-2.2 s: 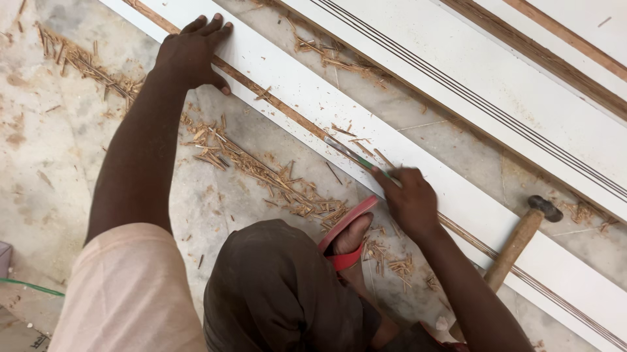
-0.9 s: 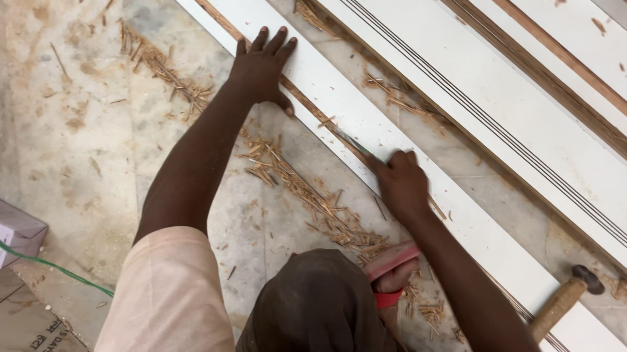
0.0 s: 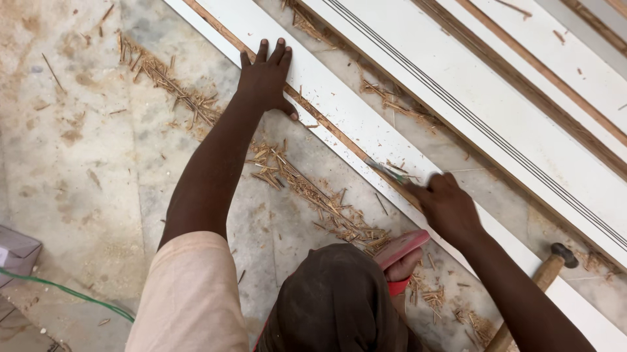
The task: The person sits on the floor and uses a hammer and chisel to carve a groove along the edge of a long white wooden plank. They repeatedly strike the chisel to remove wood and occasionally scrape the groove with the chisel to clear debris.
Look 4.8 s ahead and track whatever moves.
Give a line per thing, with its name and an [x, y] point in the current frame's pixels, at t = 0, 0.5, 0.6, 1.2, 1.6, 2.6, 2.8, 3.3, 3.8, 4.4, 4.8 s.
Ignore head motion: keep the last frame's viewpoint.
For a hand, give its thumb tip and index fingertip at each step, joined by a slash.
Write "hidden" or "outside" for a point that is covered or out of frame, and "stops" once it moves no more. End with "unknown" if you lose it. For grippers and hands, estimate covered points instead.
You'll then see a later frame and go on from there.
green chisel with worn wooden handle: [416, 189] [414, 192] [412, 194] [363, 151] [364, 160] [526, 315] [486, 308] [468, 244] [451, 241] [456, 236] [457, 237]
ball-peen hammer with wooden handle: [529, 295] [529, 295] [529, 295] [529, 295] [529, 295] [529, 295] [529, 295] [514, 299] [514, 292] [521, 307] [526, 313]
left hand: [293, 122]/[288, 46] [294, 122]/[288, 47] [293, 122]/[288, 47] [294, 119]/[288, 44] [293, 126]/[289, 55] [488, 276]/[546, 255] [475, 304]/[522, 307] [468, 247]/[471, 247] [450, 240]/[458, 237] [449, 244]/[459, 234] [455, 240]/[463, 235]
right hand: [422, 200]/[406, 183] [417, 205]/[403, 186] [416, 202]/[399, 185] [371, 162]/[358, 147] [370, 171]/[358, 156] [521, 323]/[530, 309] [481, 313]/[486, 296] [490, 315]/[513, 316] [485, 313]/[489, 310] [494, 317]/[488, 321] [502, 320]/[496, 319]

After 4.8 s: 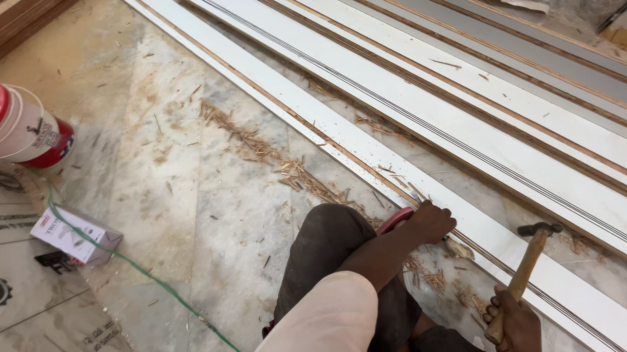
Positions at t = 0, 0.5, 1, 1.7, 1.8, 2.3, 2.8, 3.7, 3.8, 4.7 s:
green chisel with worn wooden handle: [439, 227] [479, 199] [480, 218] [487, 224] [487, 224] [493, 222] [490, 223] [492, 225] [490, 226] [495, 240]
ball-peen hammer with wooden handle: [519, 279] [607, 325] [533, 294] [530, 286] [543, 287] [516, 314] [527, 312] [619, 328] [516, 292] [526, 323]
left hand: [438, 230]/[443, 225] [480, 211]/[475, 202] [488, 228]/[492, 218] [490, 233]/[487, 223] [490, 233]/[491, 222] [498, 231]/[499, 219] [494, 233]/[497, 220] [493, 232]/[488, 225] [492, 233]/[486, 225] [487, 242]/[487, 236]
right hand: [498, 287]/[496, 292] [558, 324]/[562, 320] [512, 288]/[509, 293] [503, 290]/[504, 287] [509, 296]/[512, 293] [486, 321]/[489, 318] [494, 321]/[498, 317] [550, 329]/[562, 331] [512, 302]/[518, 305] [508, 323]/[505, 328]

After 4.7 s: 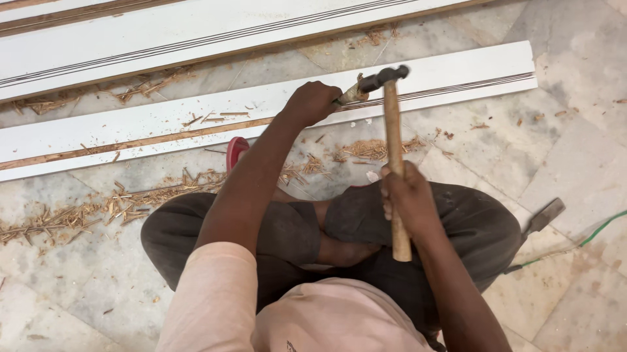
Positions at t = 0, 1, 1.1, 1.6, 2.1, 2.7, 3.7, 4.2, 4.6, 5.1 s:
green chisel with worn wooden handle: [342, 100] [315, 87] [318, 88] [329, 94] [340, 96] [336, 97] [331, 97] [320, 96] [330, 97] [304, 101]
ball-peen hammer with wooden handle: [395, 158] [388, 153] [388, 152] [426, 135] [390, 153] [395, 149] [405, 147] [363, 159] [379, 155] [379, 152]
left hand: [338, 108]/[335, 103] [322, 95]/[315, 87] [325, 99]/[320, 90] [333, 103]/[330, 91] [335, 104]/[338, 96] [333, 106]/[334, 99] [332, 108]/[331, 98] [321, 107]/[319, 97] [326, 105]/[328, 97] [301, 110]/[301, 104]
right hand: [382, 172]/[385, 176] [381, 170]/[380, 172] [380, 171]/[378, 172] [401, 169]/[402, 169] [387, 167]/[387, 169] [387, 169]/[386, 167] [400, 161]/[400, 162] [373, 167]/[371, 166] [380, 159]/[378, 161] [382, 161]/[378, 163]

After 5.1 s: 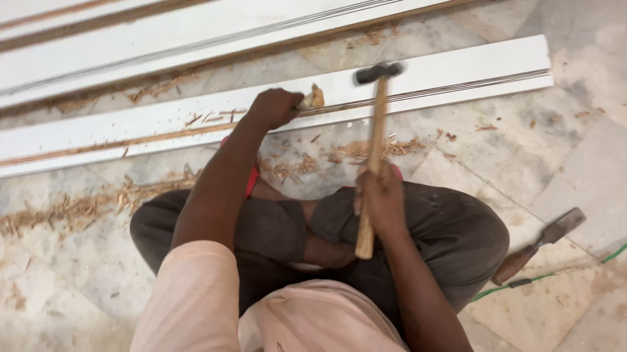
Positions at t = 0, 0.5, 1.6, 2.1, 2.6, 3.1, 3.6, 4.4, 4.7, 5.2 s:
green chisel with worn wooden handle: [300, 106] [293, 132] [313, 163] [328, 157] [337, 147] [278, 80] [278, 79] [300, 112] [299, 103] [313, 80]
ball-peen hammer with wooden handle: [374, 158] [356, 191] [347, 224] [347, 224] [347, 224] [337, 198] [362, 186] [381, 190] [373, 184] [391, 193]
left hand: [296, 115]/[297, 108] [300, 144]/[311, 129] [319, 170]/[318, 167] [334, 155]/[333, 153] [338, 148]/[341, 145] [292, 77]/[293, 74] [289, 73]/[286, 61] [314, 115]/[311, 100] [313, 105]/[308, 88] [329, 84]/[322, 72]
right hand: [364, 171]/[361, 173] [331, 206]/[334, 210] [353, 126]/[349, 108] [345, 143]/[339, 106] [364, 140]/[355, 110] [305, 205]/[311, 171] [341, 203]/[339, 179] [367, 241]/[364, 209] [354, 251]/[360, 244] [369, 255]/[373, 245]

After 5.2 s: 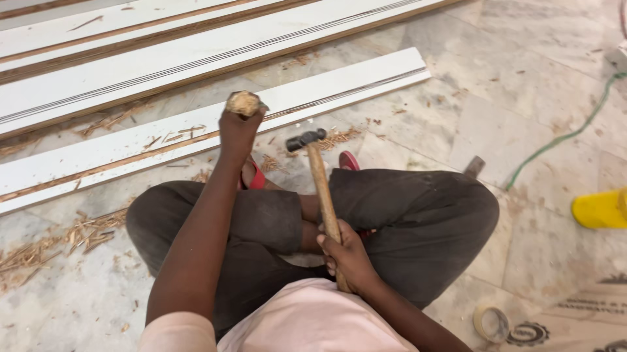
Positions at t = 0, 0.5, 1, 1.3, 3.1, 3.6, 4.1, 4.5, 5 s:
green chisel with worn wooden handle: [250, 108] [261, 107] [263, 106] [263, 106] [275, 135] stops
ball-peen hammer with wooden handle: [326, 208] [330, 223] [331, 226] [334, 224] [333, 192] [329, 198] [317, 210] stops
left hand: [263, 109]/[256, 102] [273, 107]/[265, 105] [279, 108]/[268, 106] [278, 109]/[267, 107] [279, 140]/[284, 116] [285, 148]/[289, 123] [282, 156]/[285, 148] [285, 154]/[291, 146] [288, 148]/[292, 143]
right hand: [319, 237]/[321, 231] [314, 237]/[315, 233] [310, 234]/[311, 230] [312, 234]/[313, 230] [314, 215]/[320, 209] [311, 223]/[316, 218] [296, 226]/[301, 223] [293, 232]/[298, 224] [294, 237]/[300, 224]

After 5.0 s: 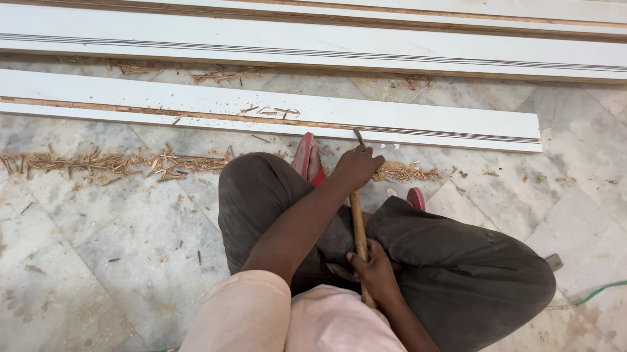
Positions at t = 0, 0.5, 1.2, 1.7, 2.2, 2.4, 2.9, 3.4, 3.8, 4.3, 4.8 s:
green chisel with worn wooden handle: [365, 154] [366, 151] [365, 114] [371, 113] [370, 112] [369, 111] [372, 114] [370, 115] [371, 117] [379, 120] [378, 123]
ball-peen hammer with wooden handle: [361, 235] [360, 231] [356, 233] [348, 233] [350, 234] [350, 234] [347, 231] [348, 232] [384, 224] [428, 177] [422, 183]
left hand: [370, 167]/[375, 164] [369, 165]/[376, 160] [378, 119]/[368, 110] [382, 118]/[374, 108] [380, 118]/[369, 111] [380, 117]/[370, 110] [381, 121]/[373, 113] [381, 121]/[371, 115] [380, 125]/[372, 117] [386, 129]/[382, 116] [386, 132]/[380, 121]
right hand: [348, 254]/[356, 243] [349, 252]/[358, 240] [347, 249]/[350, 244] [341, 251]/[344, 244] [342, 253]/[345, 246] [343, 254]/[345, 247] [339, 252]/[343, 248] [340, 253]/[344, 249] [374, 245]/[374, 235] [418, 200]/[419, 199] [412, 204]/[412, 206]

